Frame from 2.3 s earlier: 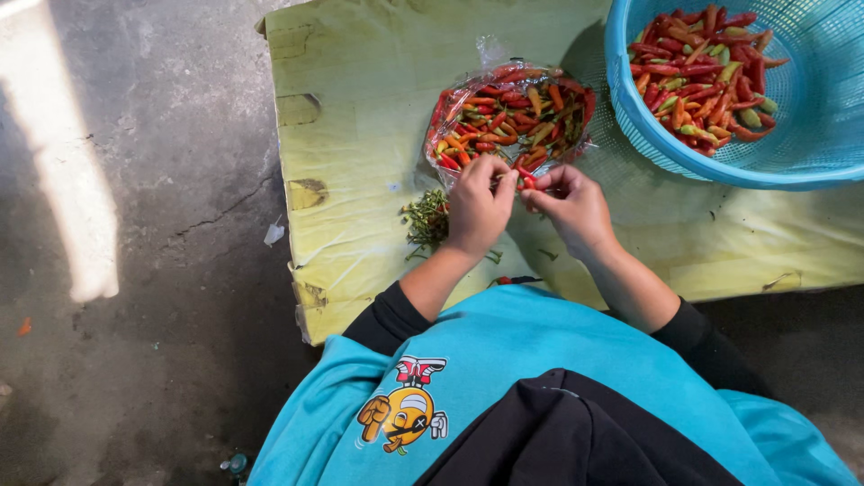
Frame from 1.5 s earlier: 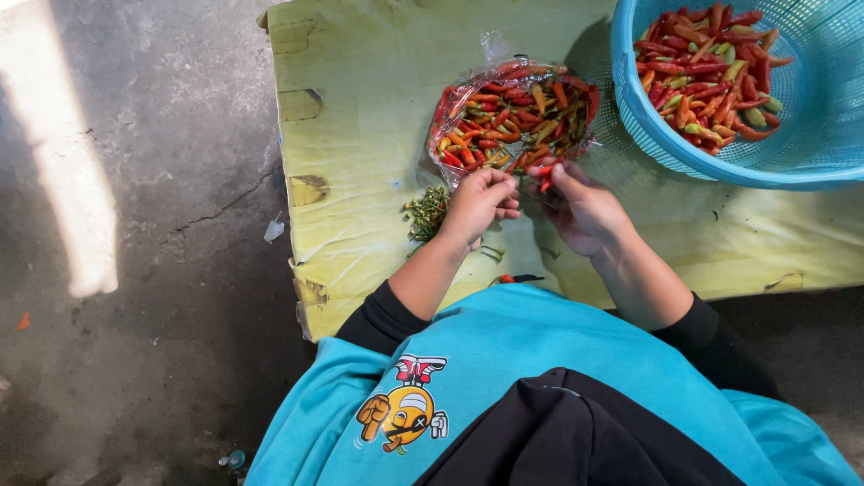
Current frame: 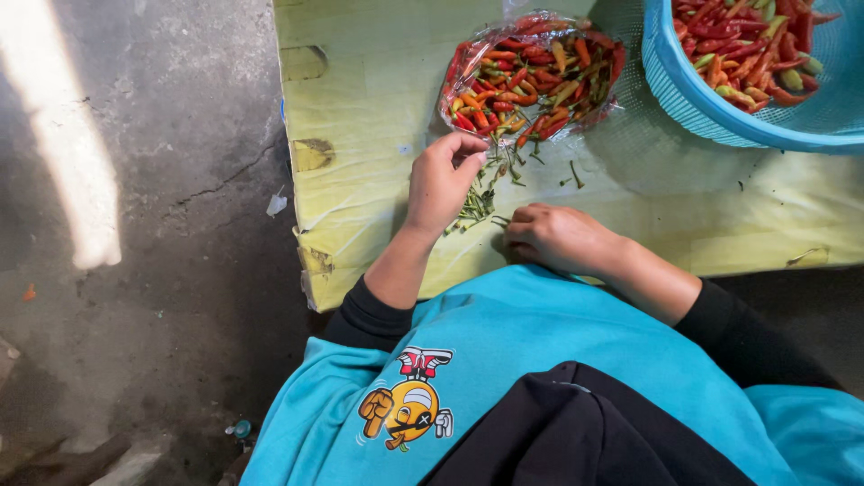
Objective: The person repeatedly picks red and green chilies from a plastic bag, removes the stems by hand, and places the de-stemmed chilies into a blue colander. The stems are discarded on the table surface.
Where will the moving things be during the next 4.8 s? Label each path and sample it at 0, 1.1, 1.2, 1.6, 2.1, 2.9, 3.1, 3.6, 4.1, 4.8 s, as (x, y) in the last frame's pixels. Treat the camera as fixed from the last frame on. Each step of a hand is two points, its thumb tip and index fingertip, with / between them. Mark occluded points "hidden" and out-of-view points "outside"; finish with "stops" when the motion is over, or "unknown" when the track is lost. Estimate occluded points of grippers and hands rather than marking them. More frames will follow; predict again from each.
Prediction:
small handful of red chilies: hidden (696, 72) (782, 7) hidden hidden hidden hidden hidden hidden hidden
left hand: (483, 156)/(482, 147) (495, 178)/(493, 170) (482, 152)/(471, 133) (486, 97)/(462, 63) (489, 92)/(493, 59) (487, 152)/(503, 139) (487, 157)/(499, 142) (496, 150)/(499, 138) (515, 153)/(518, 148) (532, 164)/(533, 161)
right hand: (517, 250)/(509, 239) (673, 91)/(684, 82) (752, 53)/(762, 23) (586, 77)/(628, 38) (582, 95)/(575, 66) (530, 165)/(518, 148) (537, 161)/(524, 140) (549, 160)/(548, 141) (551, 167)/(549, 154) (545, 173)/(548, 157)

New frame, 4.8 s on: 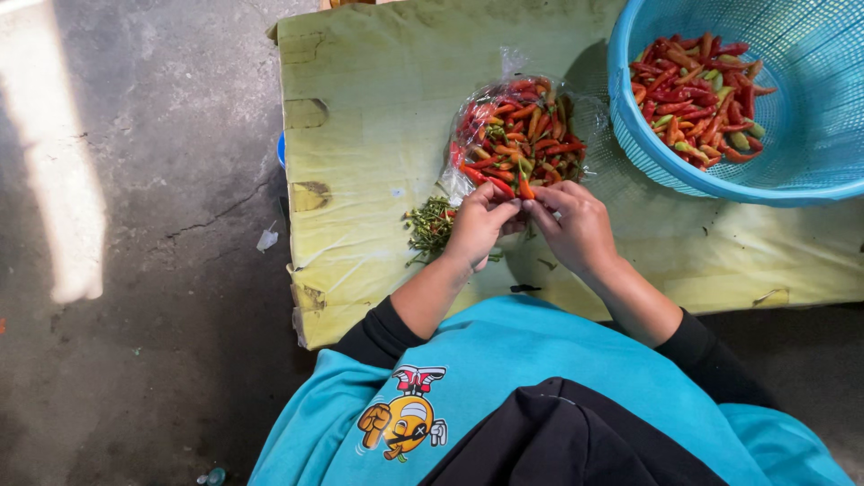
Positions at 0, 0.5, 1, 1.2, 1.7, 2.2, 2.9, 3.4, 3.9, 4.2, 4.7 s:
handful of red and orange chilies: (516, 189) (527, 192) (557, 194) (546, 204) (539, 199) (528, 185) (524, 190) (527, 206) stops
left hand: (518, 198)/(519, 195) (527, 213)/(532, 208) (493, 179)/(496, 176) (512, 199)/(517, 194) (528, 216)/(530, 213) (517, 205)/(521, 204) (512, 206)/(515, 208) (522, 218)/(525, 214) (516, 220)/(520, 217) (512, 224)/(512, 218) (507, 220)/(507, 215)
right hand: (529, 205)/(532, 191) (541, 204)/(544, 193) (570, 214)/(574, 210) (566, 218)/(572, 215) (565, 201)/(568, 194) (533, 216)/(540, 199) (550, 188)/(537, 177) (542, 185)/(526, 195) (546, 187)/(534, 189) (527, 203)/(518, 207) (528, 209)/(517, 205)

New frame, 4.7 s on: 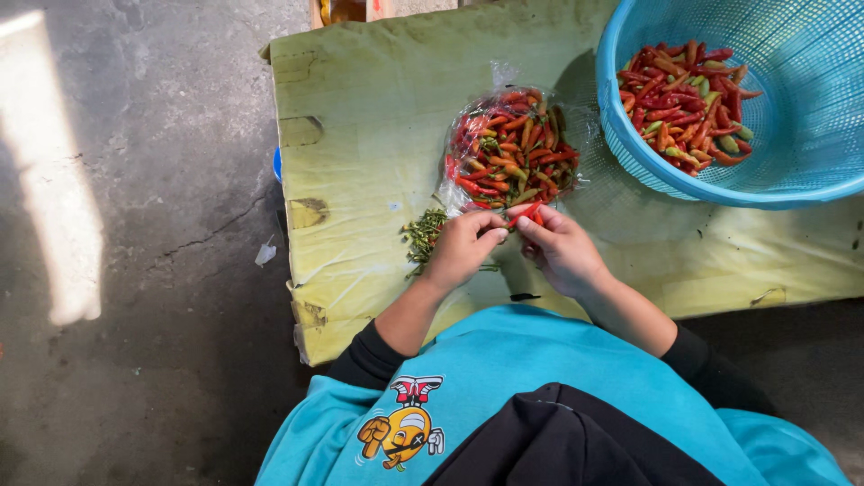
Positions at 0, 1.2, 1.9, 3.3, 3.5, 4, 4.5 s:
blue plastic colander: (744, 86) (744, 86) (766, 84) (747, 77) stops
left hand: (503, 230)/(504, 225) (496, 200)/(491, 193) (499, 189)/(513, 166) (508, 194)/(509, 168) (509, 191)/(509, 165) (511, 185)/(509, 177) (507, 186)/(508, 179)
right hand: (524, 218)/(513, 214) (738, 71)/(759, 39) (612, 143)/(626, 139) (527, 196)/(525, 170) (537, 188)/(531, 167) (524, 193)/(520, 177) (551, 187)/(536, 169)

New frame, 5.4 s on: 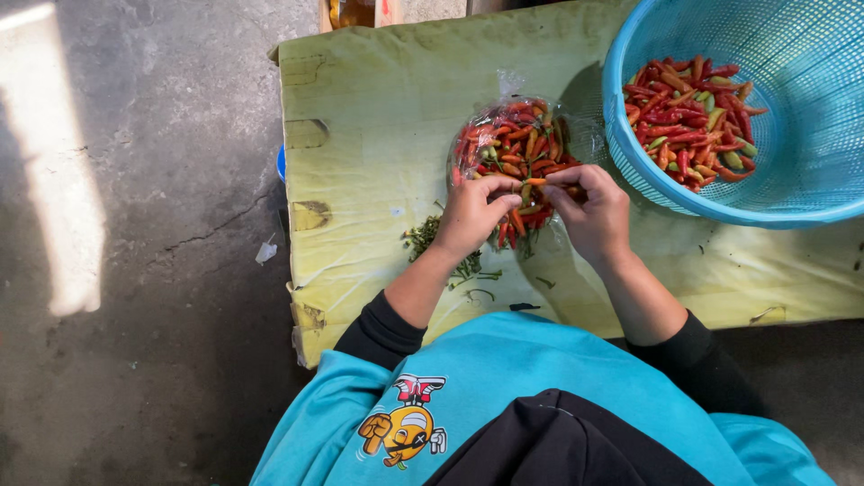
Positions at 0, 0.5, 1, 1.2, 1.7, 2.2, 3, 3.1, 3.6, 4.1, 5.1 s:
handful of orange and red chilies: (537, 182) (537, 205) (534, 203) (539, 205) (541, 209) (541, 208) (541, 206) (539, 203) (529, 216) (528, 212) (530, 208)
left hand: (515, 196)/(517, 186) (525, 207)/(530, 207) (513, 194)/(514, 192) (512, 196)/(512, 198) (453, 208)/(460, 194) (498, 215)/(504, 210) (514, 204)/(509, 196) (519, 203)/(514, 200) (514, 206)/(512, 208) (510, 202)/(512, 207) (507, 201)/(509, 197)
right hand: (547, 190)/(551, 182) (555, 186)/(540, 185) (532, 202)/(527, 203) (526, 212)/(530, 203) (525, 215)/(532, 214) (513, 222)/(527, 213) (529, 206)/(533, 206) (524, 206)/(528, 206) (521, 221)/(519, 221) (525, 217)/(520, 214) (523, 217)/(526, 206)

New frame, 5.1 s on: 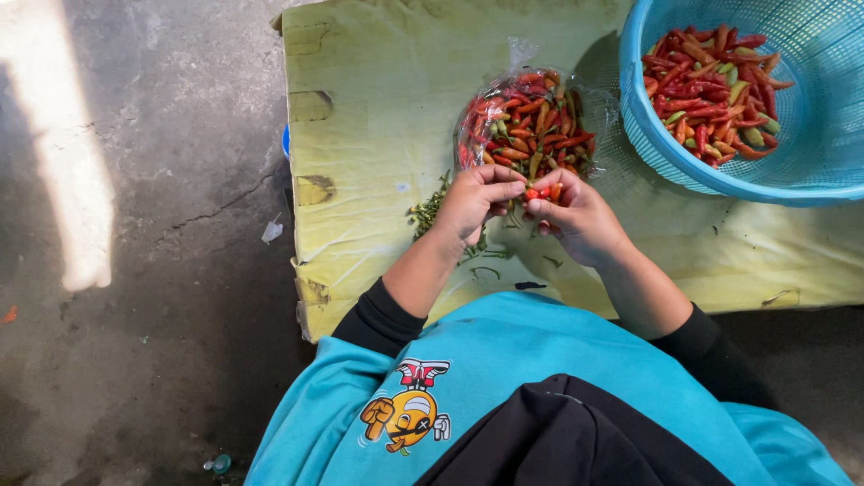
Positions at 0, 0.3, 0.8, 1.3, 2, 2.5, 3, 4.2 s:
handful of orange and red chilies: (540, 193) (537, 195) (565, 176) hidden hidden hidden hidden hidden
few long red and orange chilies: hidden hidden hidden hidden hidden (537, 177) (507, 150) (534, 177)
left hand: (517, 185)/(519, 181) (508, 187)/(508, 184) (490, 178)/(494, 173) (475, 196)/(463, 193) (513, 169)/(508, 154) (528, 193)/(532, 186) (510, 172)/(512, 175) (523, 202)/(519, 199)
right hand: (534, 202)/(537, 191) (529, 204)/(534, 194) (564, 177)/(564, 169) (626, 134)/(628, 118) (552, 186)/(558, 167) (553, 181)/(553, 174) (548, 193)/(542, 173) (553, 186)/(546, 182)

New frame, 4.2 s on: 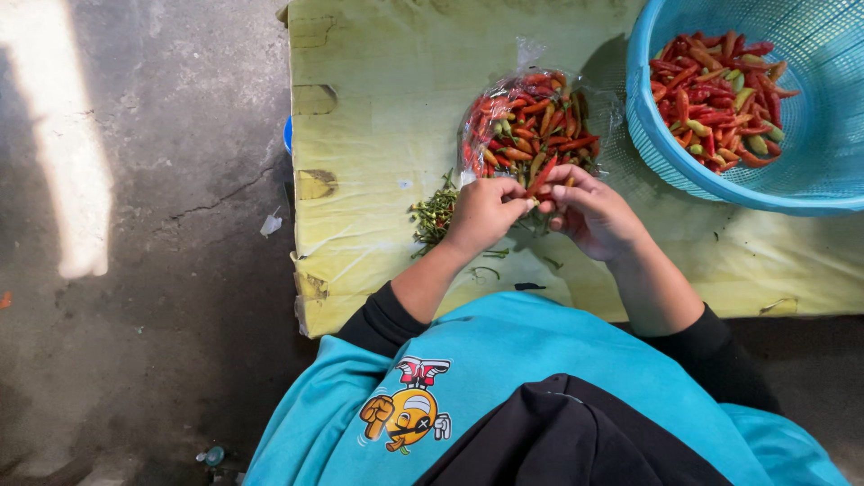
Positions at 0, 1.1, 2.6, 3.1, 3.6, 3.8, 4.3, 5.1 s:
handful with pale green chilies: hidden hidden (509, 190) (527, 181) (539, 181) (536, 184) (557, 171) (778, 59)
left hand: (529, 203)/(524, 200) (508, 140)/(519, 132) (527, 163)/(529, 162) (525, 163)/(526, 158) (529, 164)/(523, 166) (526, 163)/(523, 168) (532, 183)/(527, 182) (474, 196)/(478, 192)
right hand: (559, 187)/(553, 183) (531, 158)/(536, 123) (546, 176)/(540, 157) (529, 189)/(531, 179) (527, 189)/(528, 190) (534, 197)/(529, 187) (554, 174)/(540, 174) (742, 84)/(747, 57)

